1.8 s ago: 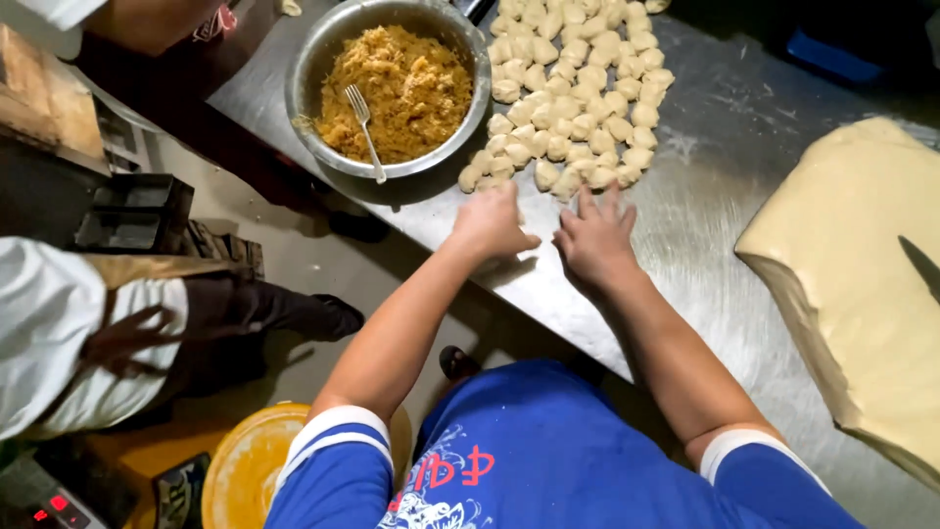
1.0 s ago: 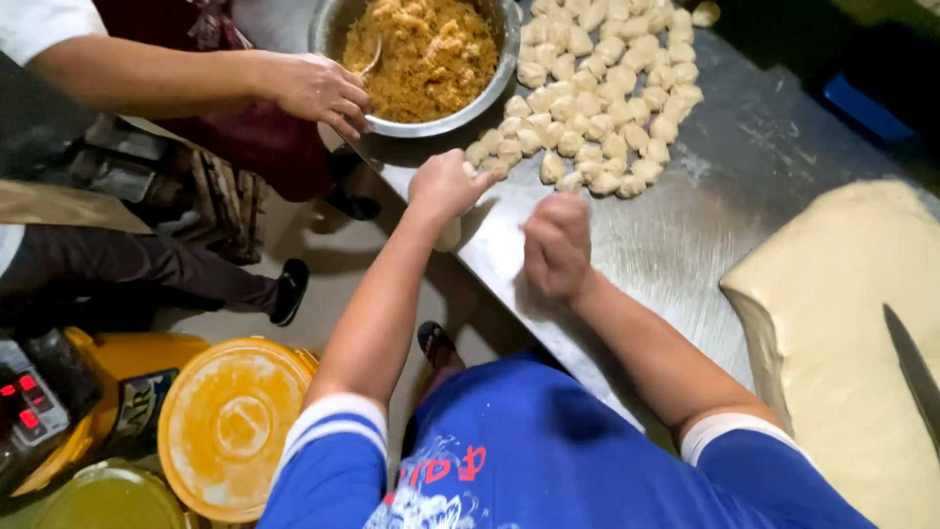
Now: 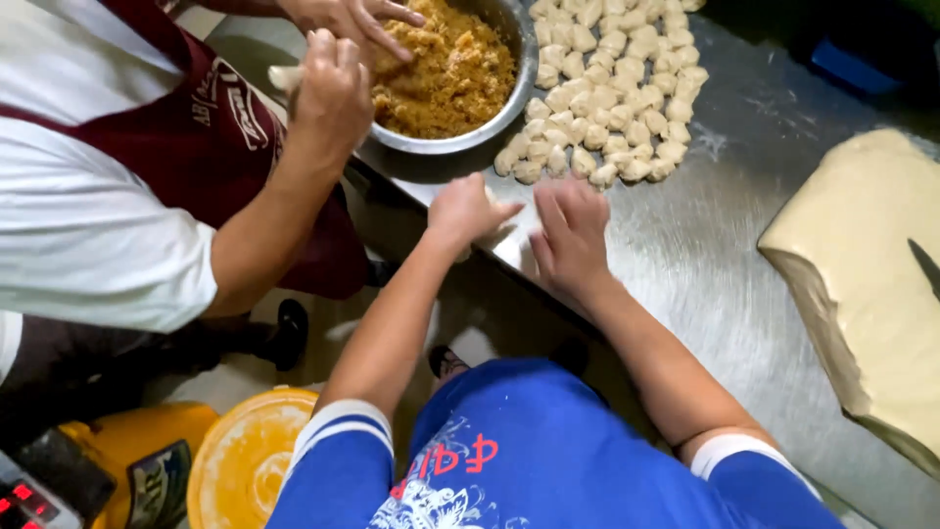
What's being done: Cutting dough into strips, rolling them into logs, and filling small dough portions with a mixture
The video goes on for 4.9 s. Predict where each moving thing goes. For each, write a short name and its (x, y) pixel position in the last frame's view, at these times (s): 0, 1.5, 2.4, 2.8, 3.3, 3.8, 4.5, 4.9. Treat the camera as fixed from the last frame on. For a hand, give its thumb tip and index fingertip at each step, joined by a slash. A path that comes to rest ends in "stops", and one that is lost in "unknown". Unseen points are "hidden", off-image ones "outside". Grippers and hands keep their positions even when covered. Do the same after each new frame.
short dough log: (470, 228) (572, 243) (562, 283) (587, 264) hidden hidden (690, 277) (713, 320)
left hand: (517, 214)/(480, 198) (589, 263)/(578, 201) (576, 290)/(552, 236) (595, 270)/(580, 261) (540, 264)/(503, 253) (647, 357)/(643, 292) (739, 308)/(727, 246) (702, 336)/(682, 303)
right hand: (535, 251)/(531, 218) (583, 248)/(578, 233) (586, 262)/(582, 235) (606, 245)/(585, 250) (563, 321)/(568, 319) (695, 331)/(680, 322) (776, 353)/(771, 360) (745, 326)/(736, 310)

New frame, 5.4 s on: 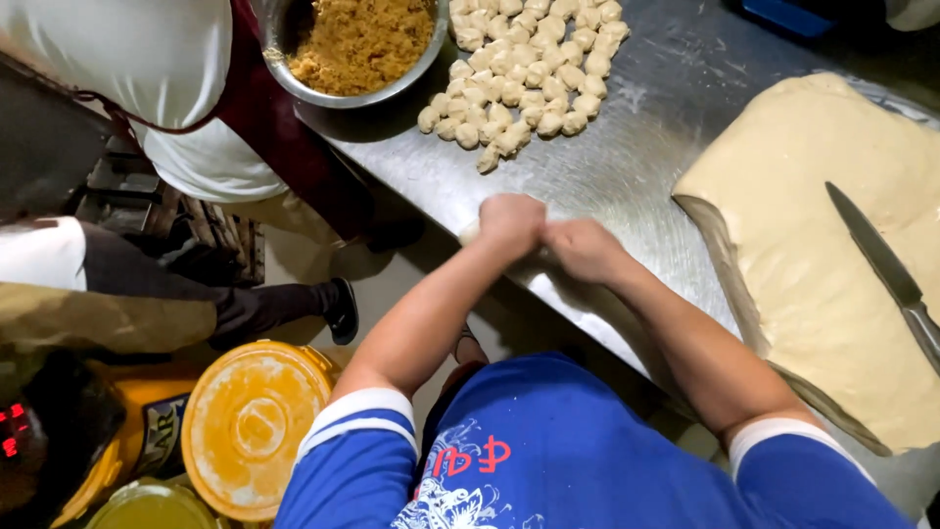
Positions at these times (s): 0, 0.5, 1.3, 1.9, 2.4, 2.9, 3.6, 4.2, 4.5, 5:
large steel knife: (896, 276) (896, 276) (896, 276) (896, 276) (896, 276) (896, 276) (896, 276) (896, 276) (896, 276) (875, 263)
short dough log: (477, 232) (498, 205) (502, 222) (505, 235) (481, 219) (505, 237) (471, 197) (479, 259) (562, 253) (661, 338)
left hand: (544, 227)/(530, 229) (493, 235)/(505, 162) (509, 205)/(487, 211) (513, 248)/(510, 227) (491, 220)/(473, 218) (514, 254)/(509, 221) (501, 202)/(462, 203) (470, 228)/(501, 243) (555, 244)/(564, 234) (679, 316)/(660, 336)
right hand: (546, 244)/(548, 255) (498, 200)/(507, 204) (503, 278)/(498, 272) (518, 233)/(502, 218) (439, 296)/(446, 297) (512, 235)/(502, 222) (508, 210)/(529, 180) (649, 325)/(637, 347) (844, 366)/(843, 359) (899, 324)/(915, 311)

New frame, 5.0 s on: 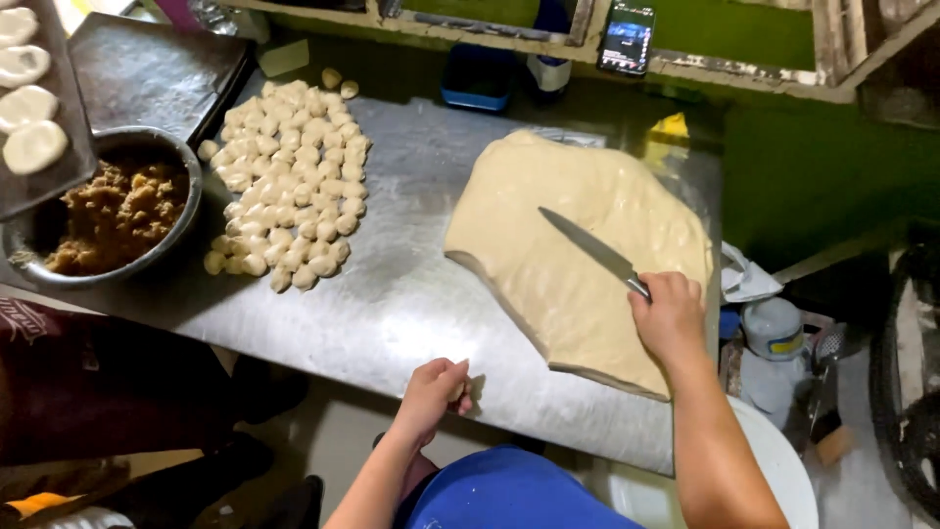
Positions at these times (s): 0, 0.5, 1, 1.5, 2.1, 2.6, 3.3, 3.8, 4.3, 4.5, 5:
large steel knife: (605, 257) (595, 274) (568, 331) (540, 390) (566, 388) (618, 409) (628, 356) (710, 380) (670, 249) (642, 271) (642, 271)
short dough log: (458, 388) (447, 255) (423, 297) (397, 342) (401, 332) hidden hidden hidden hidden hidden hidden
long dough strip: hidden hidden hidden hidden hidden hidden (587, 365) (644, 385) (554, 398) (470, 355) (404, 284)
left hand: (466, 362)/(457, 385) (462, 250)/(448, 243) (426, 260)/(420, 266) (413, 332)/(402, 322) (417, 328)/(403, 320) (388, 246)/(366, 216) (659, 401)/(657, 382) (650, 411)/(643, 408) (565, 415)/(538, 421) (507, 409)/(488, 362) (403, 305)/(399, 258)
right hand: (635, 298)/(642, 284) (611, 323)/(621, 319) (466, 324)/(473, 318) (567, 435)/(557, 413) (596, 440)/(585, 414) (605, 461)/(612, 456) (670, 379)/(671, 369) (783, 416)/(783, 411) (703, 315)/(707, 288) (510, 385)/(500, 348) (399, 293)/(409, 268)

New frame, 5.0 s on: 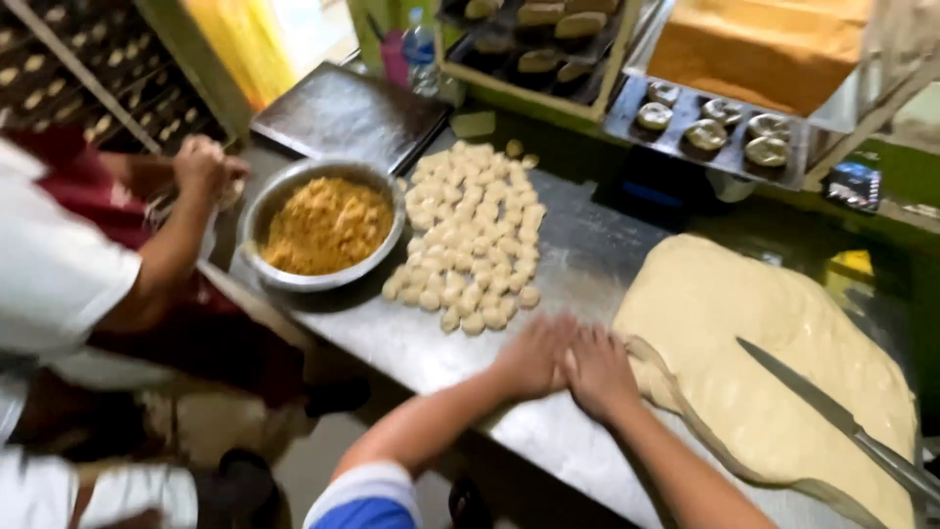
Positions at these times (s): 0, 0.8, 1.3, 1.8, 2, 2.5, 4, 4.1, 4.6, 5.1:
long dough strip: (573, 360) (581, 424) (589, 389) (531, 406) (501, 390) (527, 365) (510, 358) (508, 355) (498, 385) (487, 360)
small dough piece: hidden hidden hidden hidden hidden hidden (653, 185) (554, 165) hidden hidden
left hand: (572, 382)/(576, 335) (554, 426)/(545, 406) (625, 398)/(599, 344) (614, 428)/(612, 407) (605, 380)/(598, 371) (545, 309)/(538, 315) (564, 305)/(521, 288) (544, 316)/(520, 286) (545, 330)/(535, 333) (541, 299)/(502, 293)
right hand: (565, 367)/(574, 345) (622, 469)/(624, 430) (655, 432)/(658, 425) (618, 420)/(607, 391) (604, 371)/(612, 343) (534, 377)/(545, 383) (596, 217)/(635, 172) (565, 233)/(569, 210) (537, 311)/(534, 307) (593, 287)/(622, 261)

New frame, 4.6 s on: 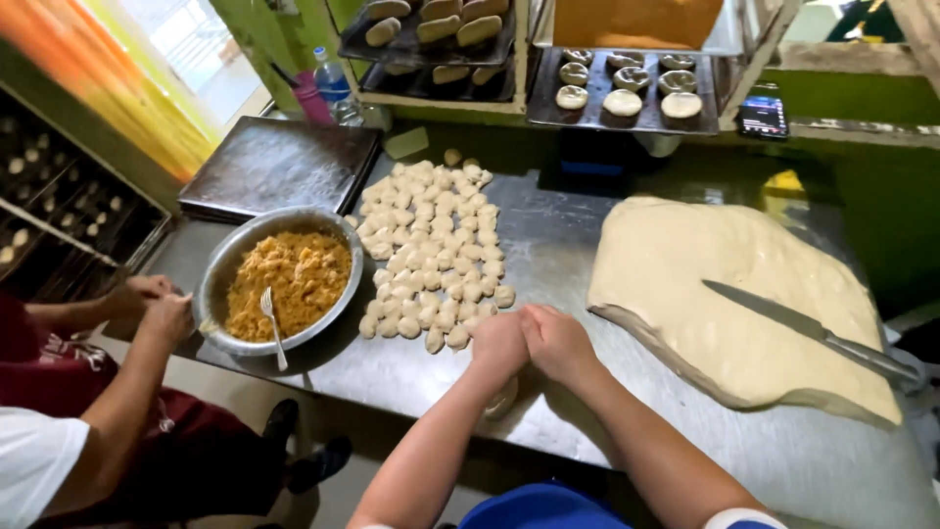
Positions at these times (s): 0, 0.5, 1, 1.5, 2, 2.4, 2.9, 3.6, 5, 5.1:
long dough strip: (502, 394) (485, 375) (494, 376) (479, 382) (482, 348) (478, 390) (477, 368) (493, 381) (479, 369) (476, 376)
small dough piece: hidden hidden hidden hidden hidden hidden (541, 167) (516, 169) hidden hidden
left hand: (533, 327)/(524, 331) (521, 301)/(482, 304) (505, 338)/(494, 309) (488, 310)/(484, 321) (495, 326)/(476, 284) (502, 323)/(496, 333) (518, 313)/(481, 296) (519, 310)/(512, 326) (506, 371)/(473, 356) (501, 367)/(470, 344)
right hand: (520, 312)/(516, 308) (567, 285)/(588, 252) (497, 329)/(483, 319) (500, 364)/(519, 367) (491, 300)/(486, 295) (474, 303)/(488, 320) (512, 246)/(518, 230) (507, 294)/(519, 318) (526, 242)/(533, 210) (510, 276)/(506, 270)

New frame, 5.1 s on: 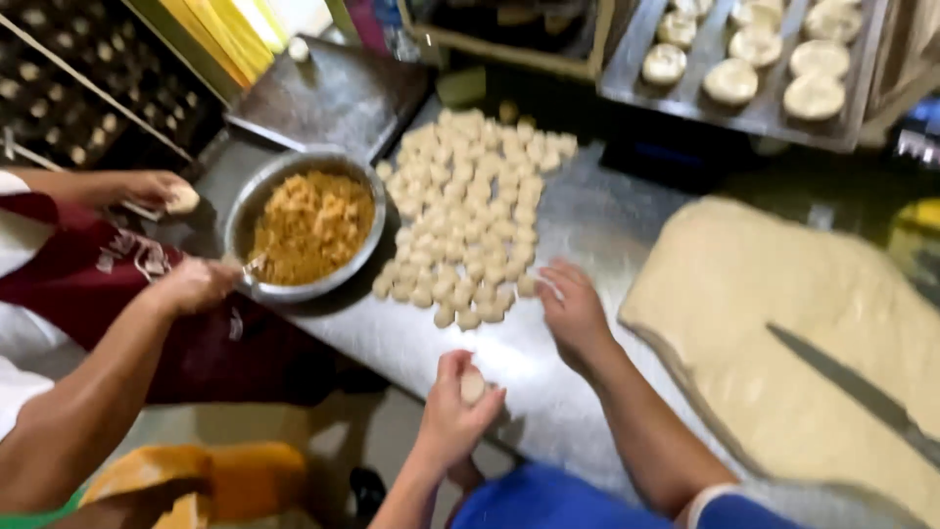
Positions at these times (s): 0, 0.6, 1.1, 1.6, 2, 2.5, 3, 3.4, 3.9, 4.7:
long dough strip: (472, 386) hidden hidden (494, 378) (506, 375) (481, 370) (455, 364) (448, 368) (500, 361) (436, 353)
small dough piece: hidden hidden hidden hidden hidden hidden (599, 206) (561, 168) stops
left hand: (500, 385)/(474, 348) (527, 362)/(525, 362) (509, 360)/(488, 340) (528, 394)/(495, 347) (519, 392)/(521, 360) (530, 374)/(523, 386) (479, 366)/(456, 352) (476, 368)/(455, 340) (508, 373)/(512, 369) (455, 353)/(446, 347)
right hand: (538, 278)/(537, 268) (507, 348)/(526, 331) (464, 443)/(477, 416) (551, 256)/(555, 259) (519, 391)/(516, 380) (508, 370)/(526, 384) (607, 236)/(622, 224) (525, 248)/(532, 262) (501, 374)/(502, 347) (568, 249)/(570, 238)

